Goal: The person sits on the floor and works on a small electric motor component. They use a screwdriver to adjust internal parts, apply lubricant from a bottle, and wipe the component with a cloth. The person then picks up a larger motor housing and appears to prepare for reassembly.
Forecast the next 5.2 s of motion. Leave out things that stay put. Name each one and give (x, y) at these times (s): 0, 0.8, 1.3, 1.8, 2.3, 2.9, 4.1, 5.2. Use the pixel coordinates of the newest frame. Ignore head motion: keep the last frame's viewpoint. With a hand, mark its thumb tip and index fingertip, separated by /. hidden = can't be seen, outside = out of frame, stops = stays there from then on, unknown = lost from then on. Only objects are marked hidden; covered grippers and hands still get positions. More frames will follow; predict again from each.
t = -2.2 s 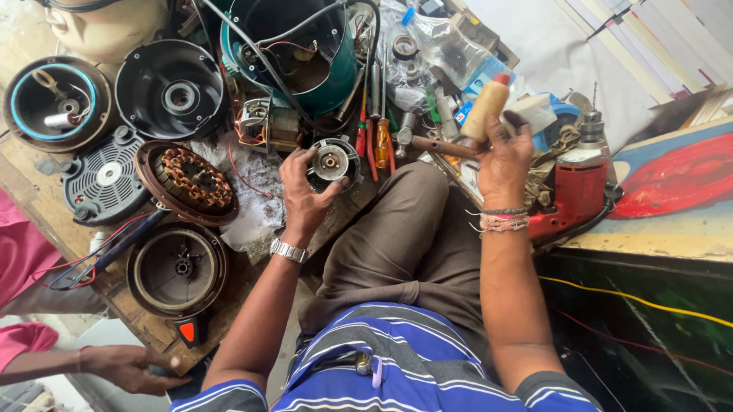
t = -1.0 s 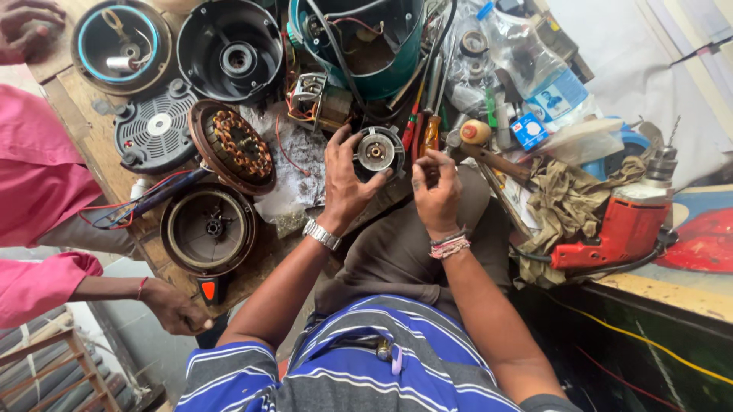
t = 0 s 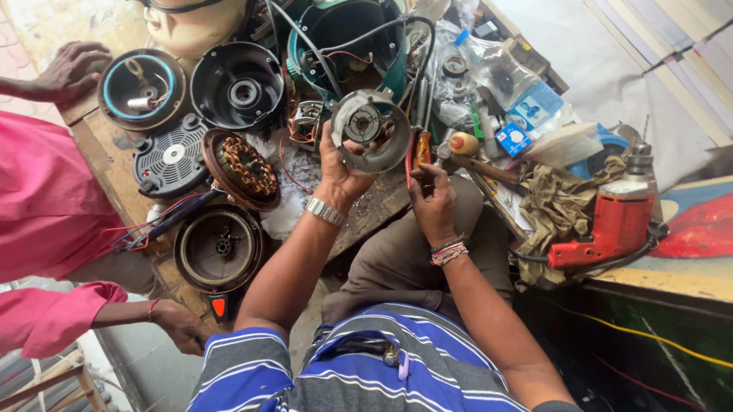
grey metal motor housing: (370, 130) (367, 115) (361, 176) (362, 172) (362, 172) (362, 172) (362, 172) (390, 181)
electric motor with black disc and wires: (310, 122) (310, 122) (310, 122) (310, 122) (310, 122) (310, 122) (310, 122) (317, 136)
left hand: (331, 113)/(373, 114) (321, 91)/(333, 92) (373, 188)/(345, 159) (233, 143)/(288, 124) (221, 115)/(283, 93) (264, 67)/(301, 73) (320, 131)/(264, 106) (324, 133)/(285, 130)
right hand: (412, 180)/(422, 166) (410, 179)/(419, 167) (408, 182)/(415, 169) (407, 182)/(414, 169) (406, 177)/(414, 165) (407, 179)/(413, 165) (402, 185)/(410, 171) (381, 202)/(410, 176)

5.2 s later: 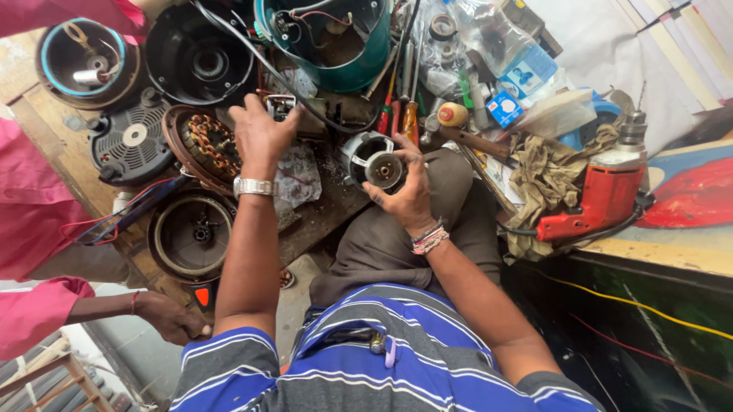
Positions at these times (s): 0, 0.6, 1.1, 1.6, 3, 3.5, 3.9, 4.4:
grey metal motor housing: (374, 162) (371, 169) (373, 171) (376, 173) (458, 66) stops
electric motor with black disc and wires: (293, 117) (284, 116) (278, 120) (300, 110) (281, 114) (281, 137) (322, 153) (337, 163)
left hand: (302, 111)/(260, 109) (292, 113)/(255, 84) (299, 112)/(249, 91) (301, 113)/(251, 88) (301, 107)/(262, 93) (260, 133)/(284, 121) (294, 135)/(297, 119) (320, 137)/(309, 116)
right hand: (366, 185)/(395, 157) (361, 192)/(389, 163) (362, 194)/(390, 164) (368, 196)/(396, 165) (346, 151)/(344, 127) (366, 134)/(366, 102) (364, 196)/(364, 123) (363, 192)/(377, 133)

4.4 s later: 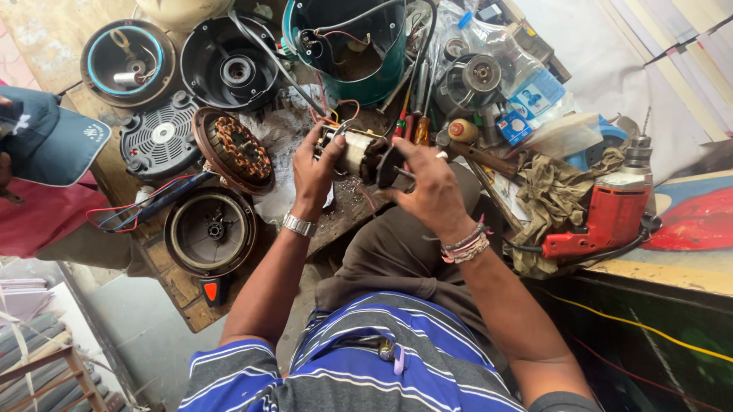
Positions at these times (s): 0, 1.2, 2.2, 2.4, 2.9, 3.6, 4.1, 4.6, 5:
electric motor with black disc and wires: (360, 156) (368, 166) (368, 168) (373, 165) (350, 168) (332, 171) (324, 161) (318, 163) (317, 168)
small rectangular tin of spare parts: (534, 45) (534, 45) (534, 45) (534, 45) (534, 45) (531, 51) (604, 21) (384, 169) (384, 163)
left hand: (339, 140)/(330, 120) (335, 150)/(359, 146) (334, 146)/(362, 144) (335, 146)/(365, 143) (321, 150)/(349, 148) (303, 152)/(338, 153) (289, 139)/(321, 137) (282, 150)/(325, 141) (281, 160)/(325, 149)
right hand: (377, 193)/(395, 137) (372, 197)/(389, 133) (370, 198)/(395, 132) (376, 199)/(398, 129) (570, 54)/(578, 42) (537, 72)/(541, 45) (599, 44)/(612, 23) (387, 189)/(390, 157) (390, 184)/(393, 154)

